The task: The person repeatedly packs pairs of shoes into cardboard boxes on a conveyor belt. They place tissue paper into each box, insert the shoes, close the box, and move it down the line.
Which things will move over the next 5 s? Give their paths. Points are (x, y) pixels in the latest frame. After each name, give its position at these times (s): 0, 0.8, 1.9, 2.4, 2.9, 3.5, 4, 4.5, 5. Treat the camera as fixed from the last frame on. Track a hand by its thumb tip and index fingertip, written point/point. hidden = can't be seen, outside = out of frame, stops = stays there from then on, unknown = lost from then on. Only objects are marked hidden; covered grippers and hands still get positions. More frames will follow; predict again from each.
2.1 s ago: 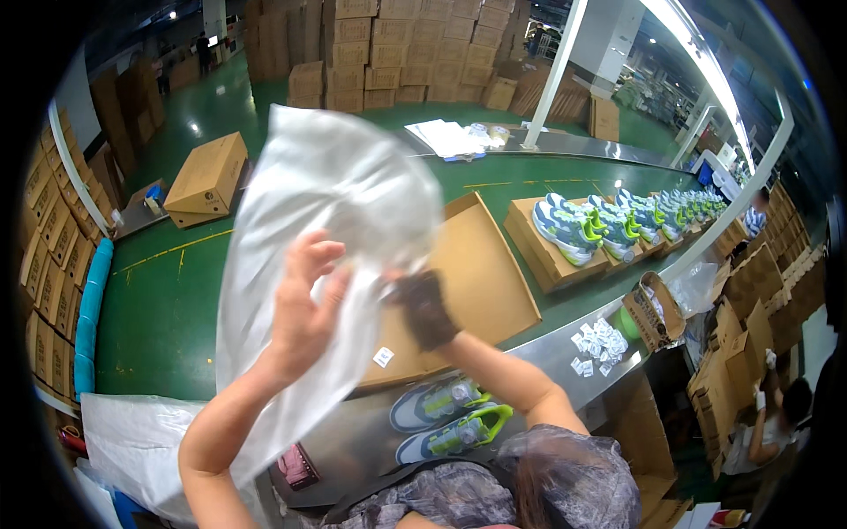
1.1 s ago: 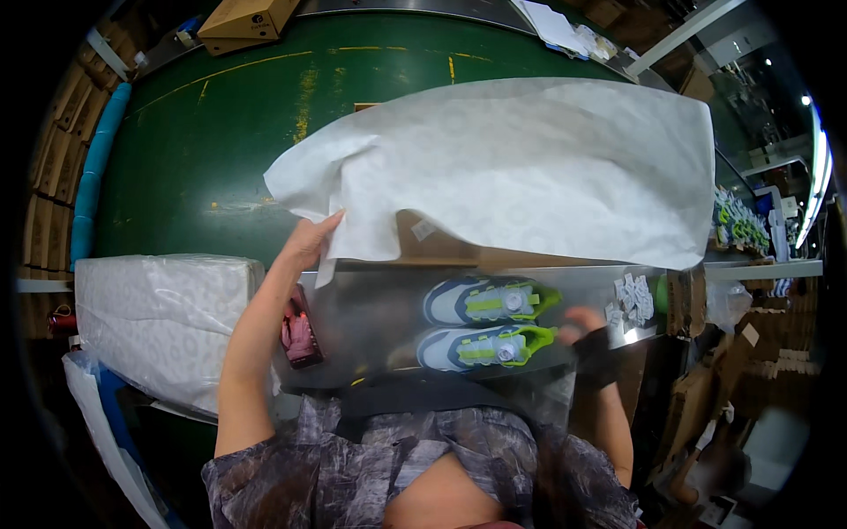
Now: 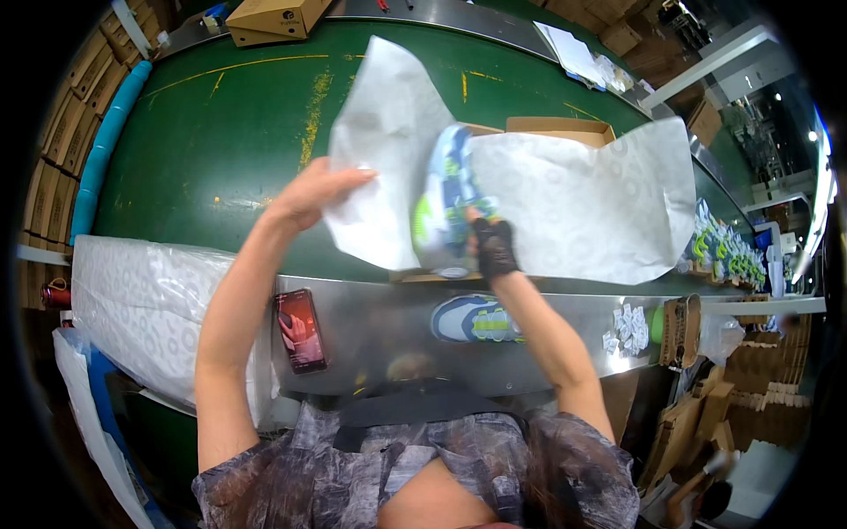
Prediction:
white patterned tissue paper sheet: (516, 198) (478, 193) (490, 173) hidden hidden hidden hidden hidden hidden
brown 361 kids shoebox: (529, 132) (529, 132) (474, 180) (403, 194) (468, 240) (476, 237) (334, 263) hidden hidden
blue and lime sneaker: (482, 320) (494, 322) (446, 198) hidden hidden hidden hidden hidden hidden
blue and lime sneaker: (643, 204) (643, 204) (643, 204) (643, 204) (643, 204) (643, 204) (614, 195) (576, 221) (491, 363)
blue and lime sneaker: (654, 194) (654, 194) (654, 194) (654, 194) (654, 194) (654, 194) (613, 175) (587, 198) (458, 312)
left hand: (373, 178)/(374, 179) (399, 246)/(397, 209) (421, 199)/(425, 207) (349, 185)/(355, 204) (416, 245)/(411, 244) (400, 232)/(406, 231) (270, 306)/(292, 282) (237, 357)/(241, 337) (502, 293)/(479, 300)
right hand: (467, 208)/(472, 224) (570, 319)/(565, 317) (496, 266)/(508, 251) (462, 271)/(449, 239) (443, 339)/(444, 301) (443, 330)/(450, 304) (631, 240)/(646, 213) (602, 271)/(609, 250) (544, 329)/(546, 313)

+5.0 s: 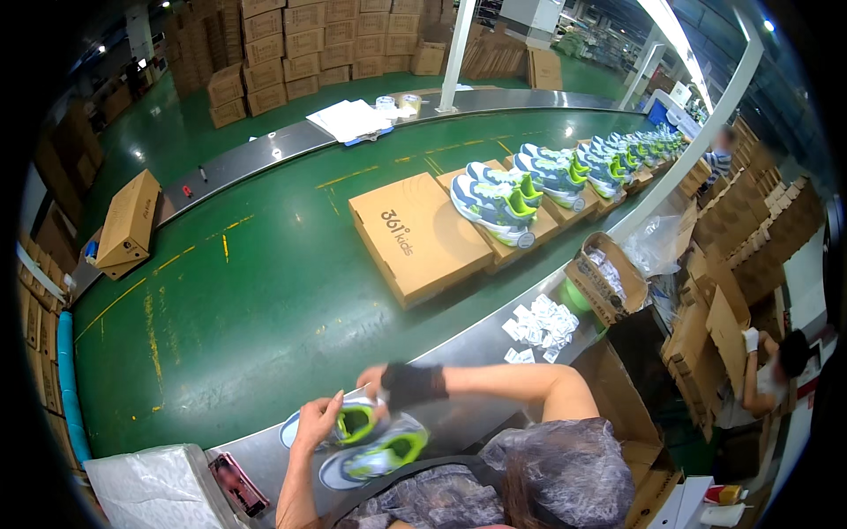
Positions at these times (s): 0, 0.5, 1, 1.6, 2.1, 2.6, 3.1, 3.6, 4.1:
brown 361 kids shoebox: (420, 238) (392, 264) (328, 309) (303, 340) (263, 301) stops
blue and lime sneaker: (373, 456) (383, 453) (383, 453) (383, 453) (383, 453) (383, 453) (383, 453) (390, 458) (292, 456)
white patterned tissue paper sheet: hidden hidden (163, 510) (159, 510) (152, 522) (188, 441) (298, 369) (294, 372) (255, 326)
left hand: (337, 397)/(334, 409) (355, 381)/(327, 353) (270, 398)/(262, 382) (184, 498)/(178, 501) (127, 507)/(133, 505) (206, 359)/(187, 333) (211, 395)/(171, 372) (228, 415)/(236, 413) (192, 370)/(189, 371)
right hand: (385, 410)/(379, 395) (382, 332)/(371, 289) (463, 309)/(464, 309) (311, 420)/(297, 397) (301, 429)/(282, 401) (279, 296)/(291, 279) (536, 262)/(532, 258) (421, 443)/(413, 419) (313, 452)/(299, 409)

